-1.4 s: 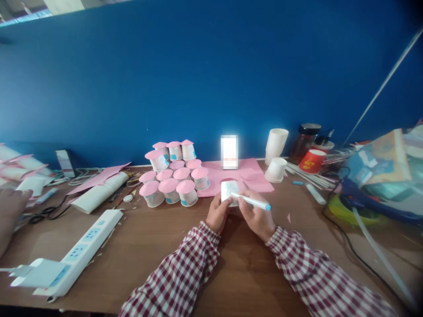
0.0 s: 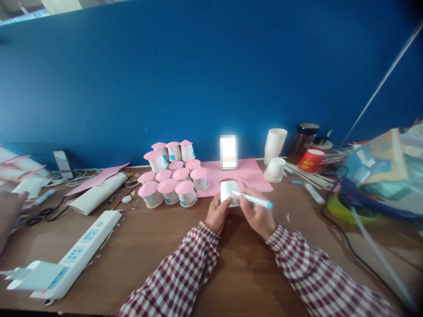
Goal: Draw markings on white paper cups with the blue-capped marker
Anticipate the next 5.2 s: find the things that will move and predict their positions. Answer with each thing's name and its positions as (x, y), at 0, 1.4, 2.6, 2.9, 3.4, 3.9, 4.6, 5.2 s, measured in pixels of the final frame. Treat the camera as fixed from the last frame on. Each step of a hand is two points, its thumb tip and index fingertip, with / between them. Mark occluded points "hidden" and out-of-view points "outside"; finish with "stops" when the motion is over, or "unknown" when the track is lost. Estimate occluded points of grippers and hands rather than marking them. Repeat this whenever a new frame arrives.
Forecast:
white paper cup with pink paper roof: (229, 192) (227, 190) (229, 190) (226, 192) (225, 193) (225, 193) (170, 215) (163, 207)
left hand: (232, 197)/(233, 192) (227, 195)/(228, 188) (230, 201)/(221, 186) (229, 201)/(217, 185) (235, 203)/(215, 184) (236, 202)/(219, 189) (176, 227)/(164, 213) (167, 221)/(149, 206)
right hand: (242, 197)/(240, 195) (244, 192)/(242, 183) stops

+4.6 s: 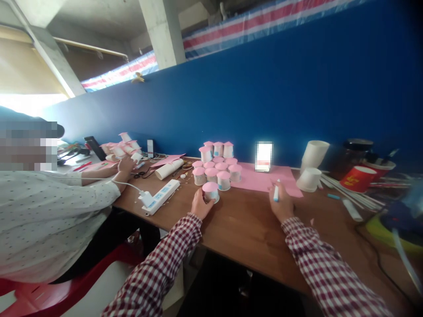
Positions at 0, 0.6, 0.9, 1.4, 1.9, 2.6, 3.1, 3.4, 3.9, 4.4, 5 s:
white paper cup with pink paper roof: (211, 191) (206, 186) (207, 188) (208, 188) (206, 192) (204, 190) (206, 189) (229, 194) (256, 184) (256, 181) (254, 181)
left hand: (213, 200)/(207, 189) (207, 196)/(197, 182) (209, 195)/(197, 182) (212, 198)/(203, 186) (208, 202)/(201, 193) (208, 199)/(199, 191) (211, 199)/(202, 188) (232, 206)/(224, 189) (260, 197)/(249, 181) (260, 193)/(250, 179) (259, 193)/(250, 181)
right hand: (272, 188)/(272, 181) (271, 189)/(271, 182) (271, 189)/(270, 183) (271, 189)/(269, 183) (270, 189)/(269, 183) (270, 189)/(269, 184) (269, 190)/(269, 184) (268, 190)/(269, 184) (268, 190)/(268, 183) (265, 190)/(267, 182) (264, 191)/(267, 183)

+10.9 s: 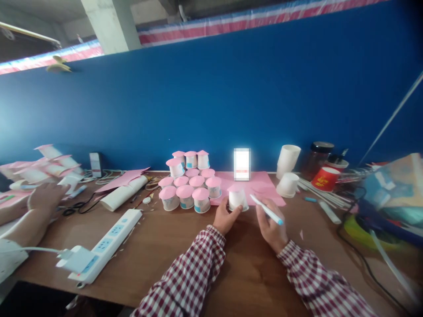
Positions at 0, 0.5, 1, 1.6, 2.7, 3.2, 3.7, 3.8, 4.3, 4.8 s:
white marker with blue end: (267, 210) (265, 212) (264, 214) (265, 212) (258, 212) (259, 211) (264, 214) (266, 215) (259, 217) (256, 222)
right hand: (259, 207)/(255, 198) (255, 208)/(253, 202) (255, 209)/(253, 203) (255, 208)/(253, 204) (253, 206)/(249, 199) (254, 206)/(251, 198) (256, 210)/(251, 199) (258, 211)/(252, 201) (251, 213)/(247, 199) (248, 216)/(242, 203)

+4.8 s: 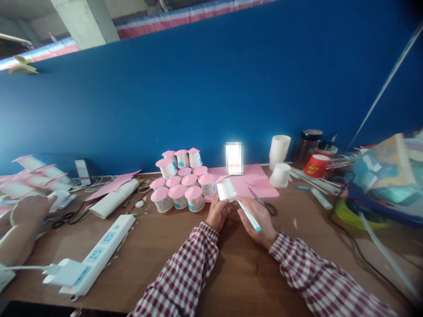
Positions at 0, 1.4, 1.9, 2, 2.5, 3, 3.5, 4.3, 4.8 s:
white paper cup with pink paper roof: (225, 188) (233, 192) (234, 193) stops
white marker with blue end: (249, 216) (254, 213) (253, 211) (253, 210) (252, 210) (256, 207) (259, 205) stops
left hand: (228, 198)/(229, 189) (238, 202)/(233, 196) (239, 203)/(234, 196) stops
right hand: (241, 211)/(235, 198) (243, 207)/(240, 205) (242, 207)/(239, 205) (241, 207)/(239, 205) (241, 207)/(239, 206) (244, 204)/(243, 203) (248, 202)/(246, 200) stops

